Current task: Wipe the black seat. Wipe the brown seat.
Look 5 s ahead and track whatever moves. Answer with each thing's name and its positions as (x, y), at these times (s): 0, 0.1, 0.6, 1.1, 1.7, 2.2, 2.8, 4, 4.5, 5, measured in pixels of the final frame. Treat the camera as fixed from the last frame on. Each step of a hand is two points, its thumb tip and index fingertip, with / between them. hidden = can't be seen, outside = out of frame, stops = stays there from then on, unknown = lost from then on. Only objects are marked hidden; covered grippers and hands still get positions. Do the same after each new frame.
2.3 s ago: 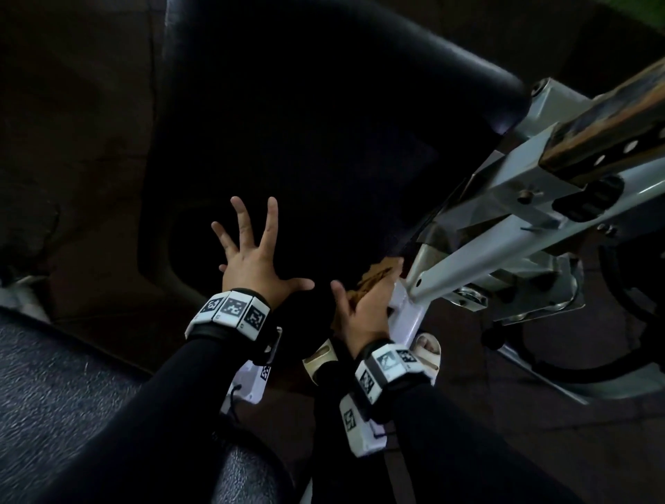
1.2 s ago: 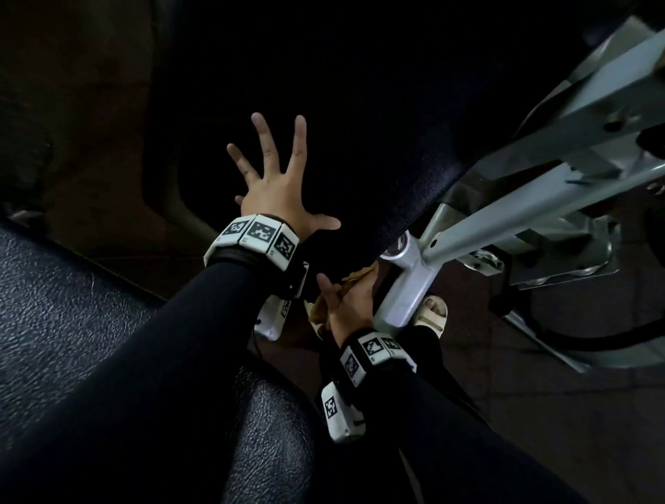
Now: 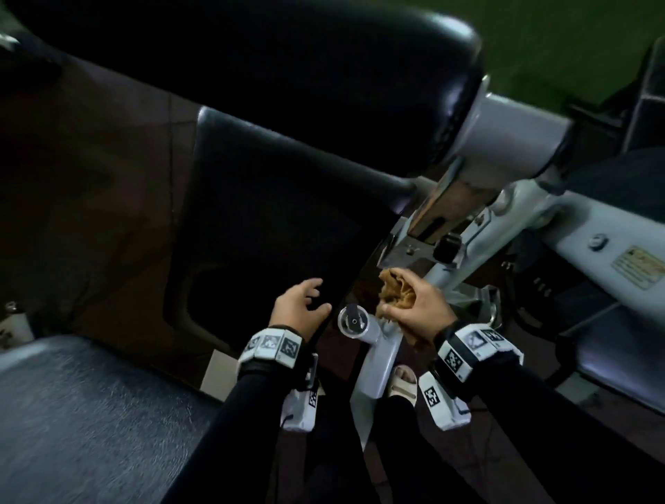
yellow-brown cloth: (396, 291) (408, 296) (466, 321) (501, 342) (506, 391) outside outside outside hidden hidden
left hand: (329, 306)/(320, 281) (344, 311)/(337, 288) (379, 342)/(376, 311) (402, 362)/(398, 327) (426, 423)/(406, 385) outside/(378, 501) outside outside outside outside
right hand: (379, 309)/(384, 272) (391, 318)/(393, 280) (448, 347)/(443, 300) (483, 369)/(468, 312) (493, 421)/(469, 379) outside outside unknown

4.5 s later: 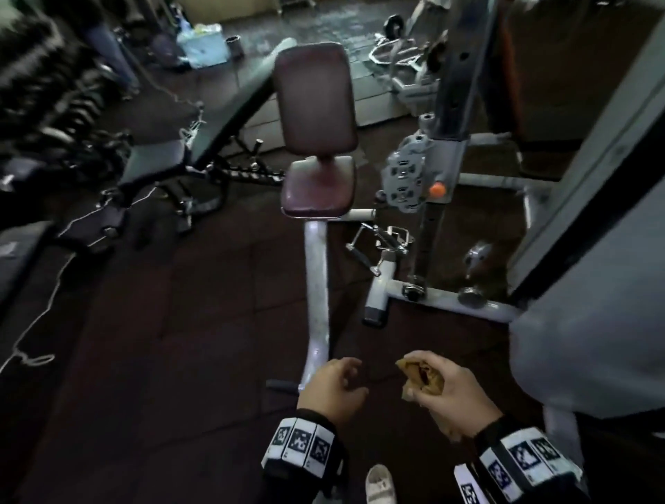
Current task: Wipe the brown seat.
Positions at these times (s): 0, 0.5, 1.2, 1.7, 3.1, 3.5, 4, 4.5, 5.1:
yellow-brown cloth: (423, 377) (302, 339) (197, 281) (125, 264) (233, 164) (268, 147) (313, 175) (343, 196) (324, 190)
left hand: (365, 389)/(362, 361) (266, 374)/(258, 352) (175, 317)/(167, 307) (94, 297)/(94, 287) (212, 168)/(220, 163) (257, 147)/(268, 144) (290, 166)/(299, 166) (308, 182)/(317, 173) (308, 182)/(317, 173)
right hand: (408, 396)/(402, 362) (298, 361)/(284, 337) (199, 296)/(182, 283) (127, 278)/(109, 262) (225, 172)/(229, 160) (263, 154)/(267, 139) (304, 178)/(317, 171) (329, 195)/(346, 194) (310, 192)/(316, 186)

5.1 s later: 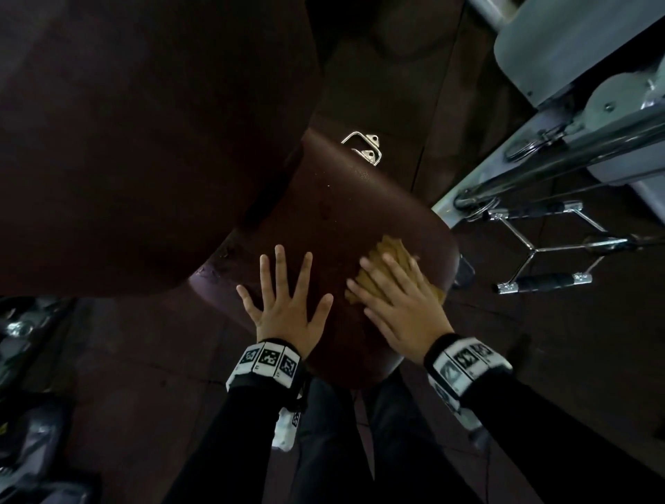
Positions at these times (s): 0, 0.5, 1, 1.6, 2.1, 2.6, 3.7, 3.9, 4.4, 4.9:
yellow-brown cloth: (391, 270) (406, 211) (423, 248) (391, 276) (381, 205) (368, 180) (308, 164) (315, 218) (319, 149) (354, 253)
left hand: (330, 293)/(305, 251) (331, 293)/(306, 252) (331, 293)/(306, 251) (330, 295)/(306, 252) (311, 293)/(265, 245) stops
right hand: (369, 308)/(352, 279) (383, 236)/(376, 208) (414, 279)/(400, 249) (385, 314)/(364, 286) (368, 233)/(355, 203) (371, 212)/(370, 175) (307, 208)/(288, 171) (334, 258)/(314, 225) (323, 184)/(311, 145) (369, 290)/(353, 258)

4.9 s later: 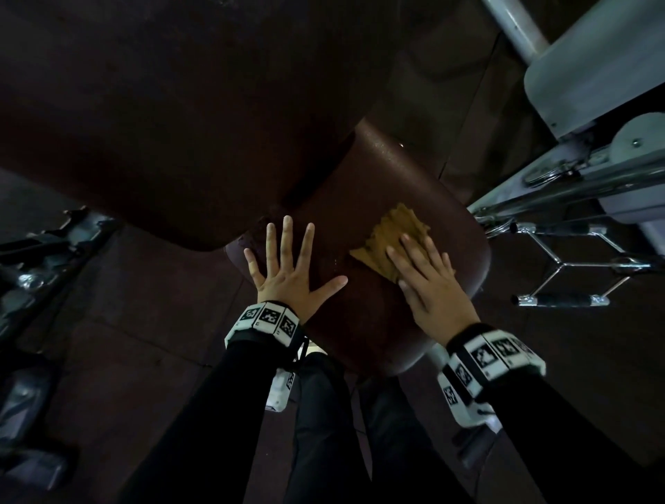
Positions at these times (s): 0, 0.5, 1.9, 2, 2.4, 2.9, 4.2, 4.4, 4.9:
yellow-brown cloth: (393, 241) (373, 258) (404, 310) (400, 281) (355, 271) (341, 241) (266, 260) (308, 283) (283, 240)
left hand: (347, 276)/(309, 222) (313, 269)/(308, 230) (310, 267)/(308, 229) (310, 266)/(308, 230) (321, 265)/(301, 230) (382, 260)/(338, 226) (296, 264)/(243, 256) (350, 294)/(298, 277) (331, 250)/(281, 230)
right hand: (402, 280)/(392, 246) (382, 296)/(368, 265) (430, 341)/(410, 313) (417, 316)/(405, 284) (365, 309)/(361, 270) (406, 258)/(445, 225) stops

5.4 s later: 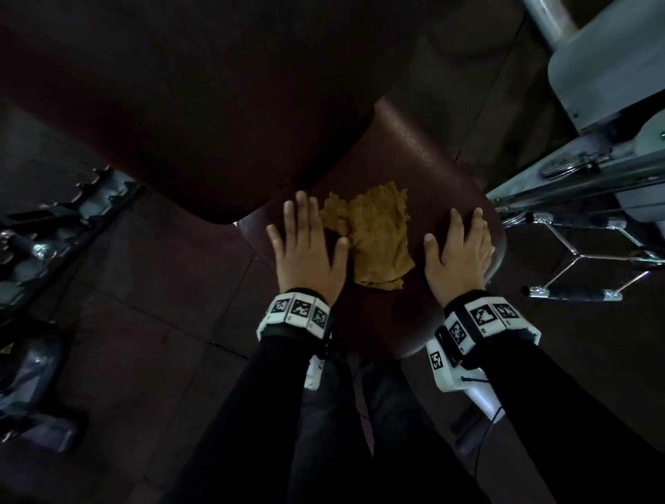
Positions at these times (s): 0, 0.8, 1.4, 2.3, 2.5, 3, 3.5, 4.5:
yellow-brown cloth: (374, 235) (429, 158) (403, 125) (406, 116) (425, 137) (432, 140) (487, 207) (458, 304)
left hand: (340, 237)/(308, 199) (317, 233)/(288, 198) stops
right hand: (425, 237)/(454, 209) (440, 183)/(435, 144) (394, 129)/(392, 105) (382, 95)/(381, 100) (419, 136)/(416, 115) (421, 138)/(417, 122) (478, 207)/(478, 191) (455, 294)/(488, 271)

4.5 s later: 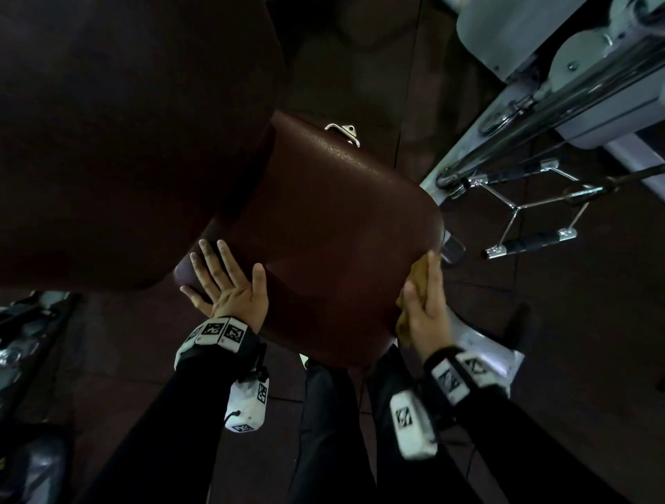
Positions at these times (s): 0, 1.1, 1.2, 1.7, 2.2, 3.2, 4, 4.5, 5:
yellow-brown cloth: (415, 291) (403, 299) (379, 284) (350, 302) (345, 284) (261, 322) (208, 280) (267, 324) (281, 343)
left hand: (258, 262)/(218, 239) (257, 263)/(220, 237) (257, 262)/(220, 238) (263, 270)/(224, 252) (371, 288)/(325, 276) (258, 314)/(222, 322) (206, 271)/(176, 265) (270, 313)/(226, 306) (293, 351)/(281, 318)
right hand: (407, 283)/(431, 251) (392, 308)/(401, 268) (371, 302)/(373, 262) (373, 273)/(374, 232) (371, 256)/(385, 210) (369, 257)/(384, 211) (368, 257)/(385, 212) (371, 256)/(385, 211) (381, 300)/(368, 272)

